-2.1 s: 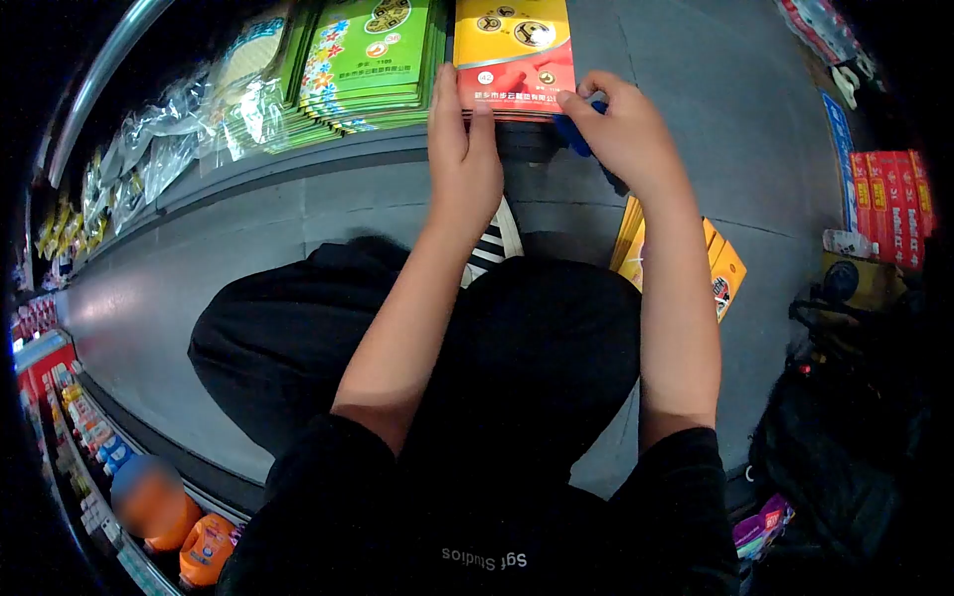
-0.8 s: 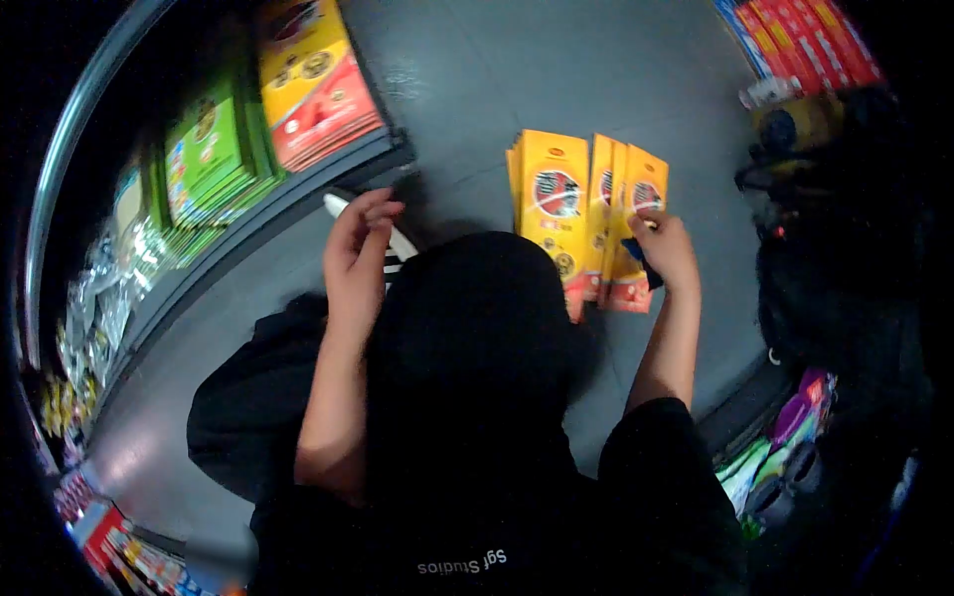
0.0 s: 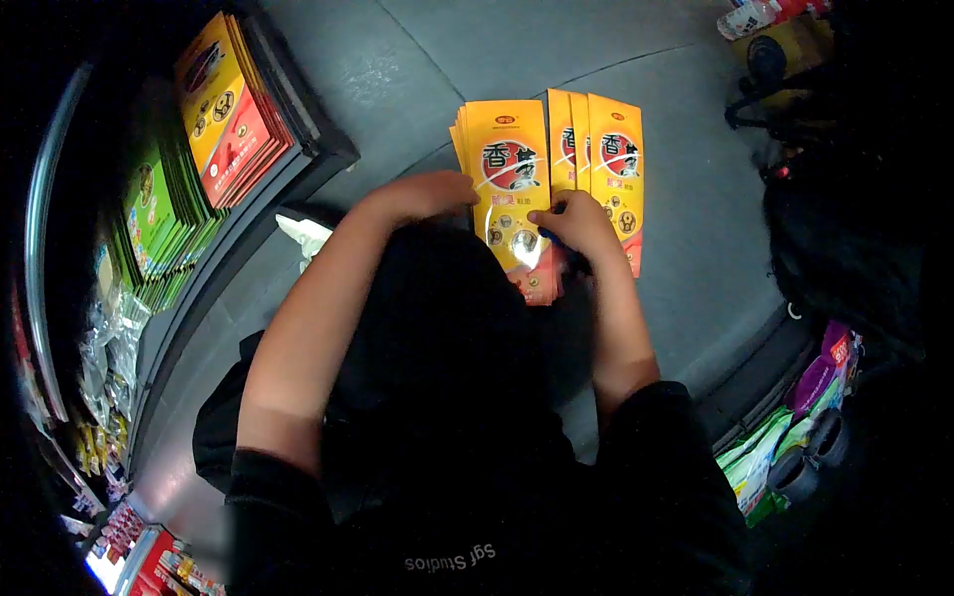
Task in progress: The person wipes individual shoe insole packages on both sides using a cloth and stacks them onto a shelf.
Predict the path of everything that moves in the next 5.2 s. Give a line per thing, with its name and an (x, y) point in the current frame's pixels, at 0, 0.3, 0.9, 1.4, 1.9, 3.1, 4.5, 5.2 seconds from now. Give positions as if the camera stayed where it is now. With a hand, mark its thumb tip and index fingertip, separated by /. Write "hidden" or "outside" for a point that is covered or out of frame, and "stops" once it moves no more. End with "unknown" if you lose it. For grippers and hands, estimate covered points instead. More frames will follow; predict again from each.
blue cloth: (555, 226) (637, 236) (325, 421) (186, 400) (274, 476) (230, 433) (328, 471) (260, 433)
yellow and red insole package: (511, 194) (583, 176) (284, 343) (234, 397) (261, 380) (300, 374) (234, 409) (203, 405)
left hand: (481, 196)/(487, 193) (469, 163)/(473, 163) (188, 401)/(219, 316) (178, 463)/(181, 389) (199, 435)/(206, 371) (208, 411)/(217, 368) (192, 471)/(174, 416) (187, 471)/(175, 404)
right hand: (535, 218)/(554, 215) (613, 203)/(608, 193) (274, 414)/(286, 399) (186, 404)/(159, 371) (298, 482)/(267, 477) (250, 435)/(223, 447) (298, 449)/(298, 437) (282, 440)/(240, 438)

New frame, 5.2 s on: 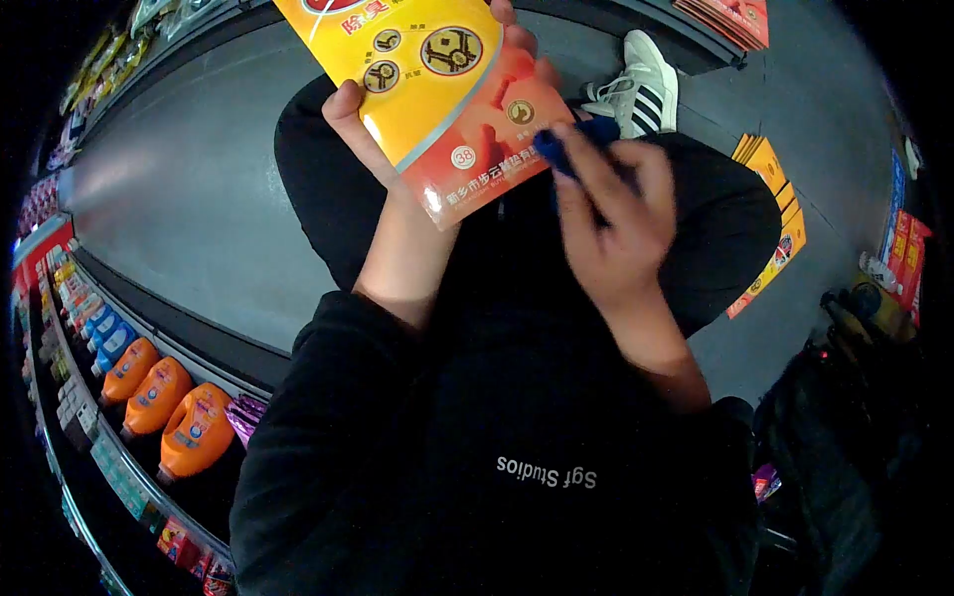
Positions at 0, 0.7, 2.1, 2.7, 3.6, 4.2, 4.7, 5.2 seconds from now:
blue cloth: (581, 149) (603, 183) (498, 257) (643, 186) (629, 214) (568, 228) (641, 196) (674, 186)
yellow and red insole package: (405, 45) (389, 44) (404, 48) (418, 31) (446, 32) (427, 41) (440, 38) (504, 60)
left hand: (325, 69)/outside (317, 97)/outside (364, 51)/(438, 1) (328, 90)/outside (363, 57)/(492, 8) (347, 101)/(502, 7) (342, 81)/(506, 15) (476, 114)/(494, 75)
right hand: (562, 180)/(561, 123) (599, 194)/(594, 148) (507, 298)/(474, 263) (662, 167)/(667, 136) (645, 183)/(643, 165) (581, 184)/(610, 171) (670, 185)/(676, 148) (670, 181)/(685, 124)

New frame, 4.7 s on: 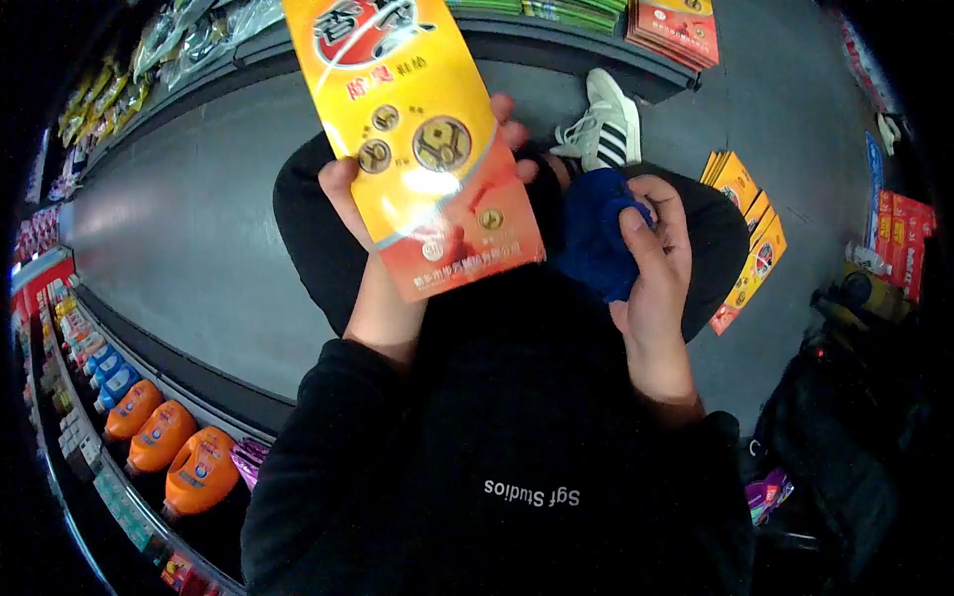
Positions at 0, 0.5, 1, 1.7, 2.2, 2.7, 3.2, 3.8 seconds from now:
blue cloth: (599, 232) (629, 219) (584, 243) (695, 116) (763, 108) (703, 91) (727, 101) (753, 113)
yellow and red insole package: (407, 112) (467, 123) (517, 133) (554, 173) (555, 171) (573, 193) (568, 235) (550, 213)
left hand: (329, 155)/(463, 82) (445, 176)/(460, 136) (511, 182)/(499, 150) (525, 236)/(520, 197) (521, 233)/(518, 195) (525, 235)/(519, 207) (522, 278)/(519, 248) (505, 265)/(506, 231)
right hand: (625, 218)/(629, 183) (624, 215)/(634, 159) (567, 240)/(605, 189) (705, 61)/(712, 52) (815, 125)/(803, 76) (714, 70)/(684, 38) (649, 96)/(644, 102) (784, 93)/(754, 68)

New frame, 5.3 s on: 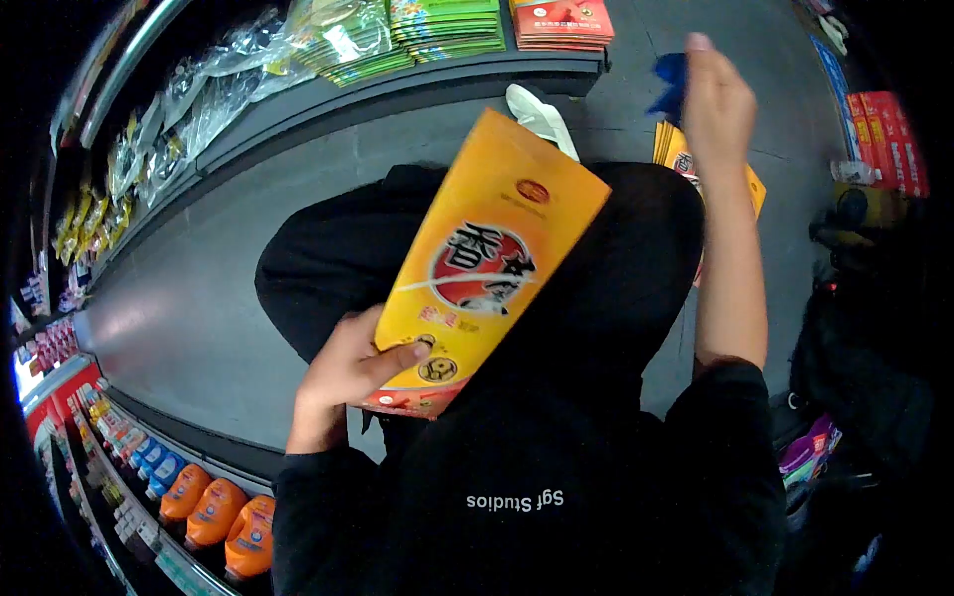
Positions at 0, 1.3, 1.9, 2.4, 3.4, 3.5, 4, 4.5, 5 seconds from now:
blue cloth: (671, 86) (514, 96) (596, 64) (542, 248) (443, 109) (421, 122) (422, 351) (472, 117) (468, 342)
yellow and red insole package: (467, 286) (458, 237) (472, 244) (463, 216) (446, 237) (444, 231) (422, 229) (425, 239) (389, 219)
left hand: (429, 351)/(424, 326) (446, 292)/(437, 255) (455, 302)/(448, 272) (457, 273)/(402, 198) (356, 225)/(479, 187) (359, 215)/(478, 185) (359, 209)/(457, 170) (347, 220)/(461, 179) (314, 214)/(411, 156)
right hand: (694, 44)/(681, 64) (515, 107)/(486, 55) (602, 41)/(593, 3) (504, 229)/(498, 209) (429, 130)/(432, 58) (430, 143)/(423, 93) (464, 359)/(421, 346) (472, 127)/(463, 87) (496, 363)/(466, 330)

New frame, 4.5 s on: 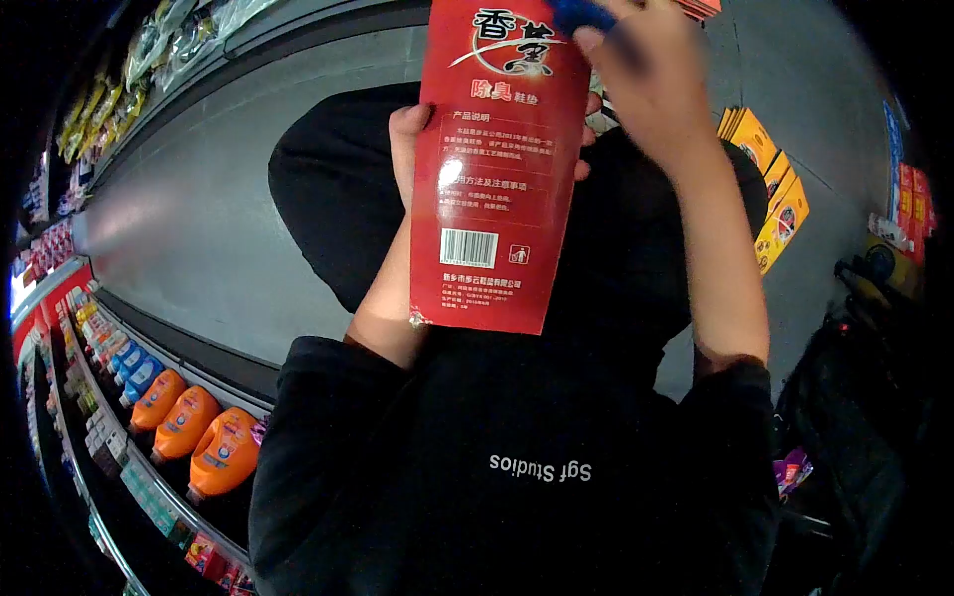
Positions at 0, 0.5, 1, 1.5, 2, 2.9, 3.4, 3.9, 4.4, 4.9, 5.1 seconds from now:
blue cloth: (590, 21) (515, 267) (616, 75) (470, 226) (698, 113) (713, 153) (625, 112) (539, 172) (631, 296) (752, 197) (773, 112)
yellow and red insole package: (499, 134) (455, 107) (501, 120) (506, 113) (516, 145) (470, 133) (525, 164) (477, 137) (529, 112) (708, 20) outside
left hand: (412, 90)/(553, 84) (365, 84)/(500, 45) (399, 76)/(547, 48) (439, 71)/(547, 59) (441, 161)/(553, 100) (376, 108)/(509, 60) (516, 98)/(524, 85) (454, 74)/(451, 61) (507, 37)/(508, 26) (671, 71)/(664, 60) outside
right hand: (589, 30)/outside (540, 298)/(519, 252) (618, 77)/(617, 25) (490, 270)/(455, 234) (723, 147)/(717, 83) (725, 135)/(725, 106) (627, 118)/(632, 61) (565, 218)/(537, 185) (598, 288)/(583, 243) (749, 120)/(735, 103) (756, 47)/(763, 69)

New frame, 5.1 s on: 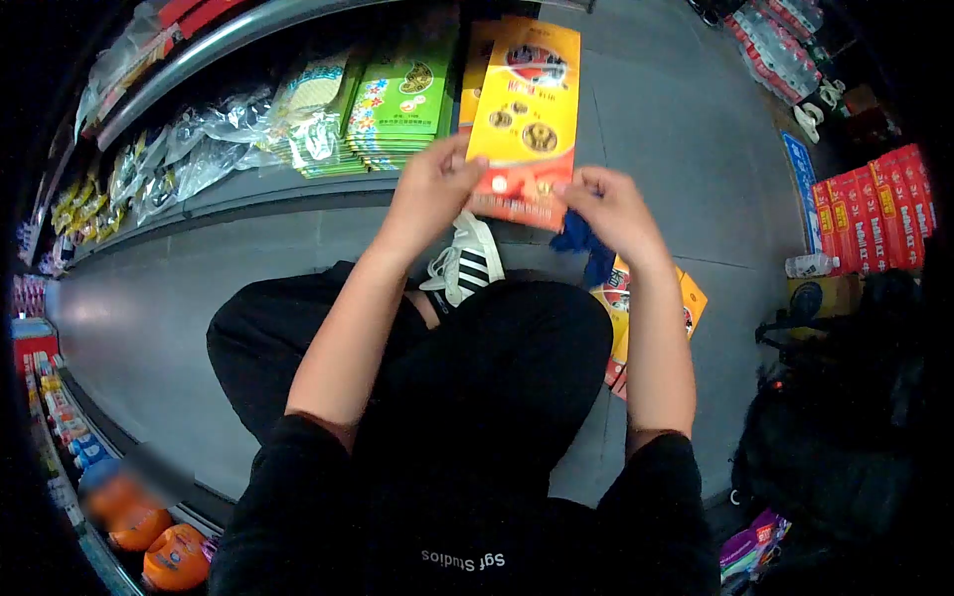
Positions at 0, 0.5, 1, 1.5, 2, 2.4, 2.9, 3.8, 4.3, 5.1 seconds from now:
blue cloth: (584, 243) (574, 157) (569, 166) (565, 170) (630, 223) (636, 369) (618, 360) (586, 347) (399, 318) (355, 394)
yellow and red insole package: (525, 119) (508, 73) (500, 87) (501, 96) (503, 108) (503, 108) (503, 108) hidden hidden hidden
yellow and red insole package: (617, 305) (617, 305) (617, 305) (617, 305) (617, 305) (617, 305) (629, 307) (505, 314) (282, 314) (297, 313)
left hand: (488, 164)/(484, 152) (479, 111)/(467, 102) (467, 129)/(456, 117) (469, 139)/(457, 121) (475, 207)/(470, 185) (602, 253)/(600, 252) (595, 297)/(594, 293) (425, 255)/(504, 246) (257, 280)/(341, 235) (299, 283)/(377, 255)
right hand: (556, 187)/(571, 204) (538, 111)/(550, 123) (529, 129)/(551, 142) (527, 134)/(548, 150) (618, 177)/(624, 202) (642, 341)/(642, 336) (614, 326)/(623, 334) (567, 281)/(565, 288) (413, 291)/(399, 257) (366, 414)/(329, 391)

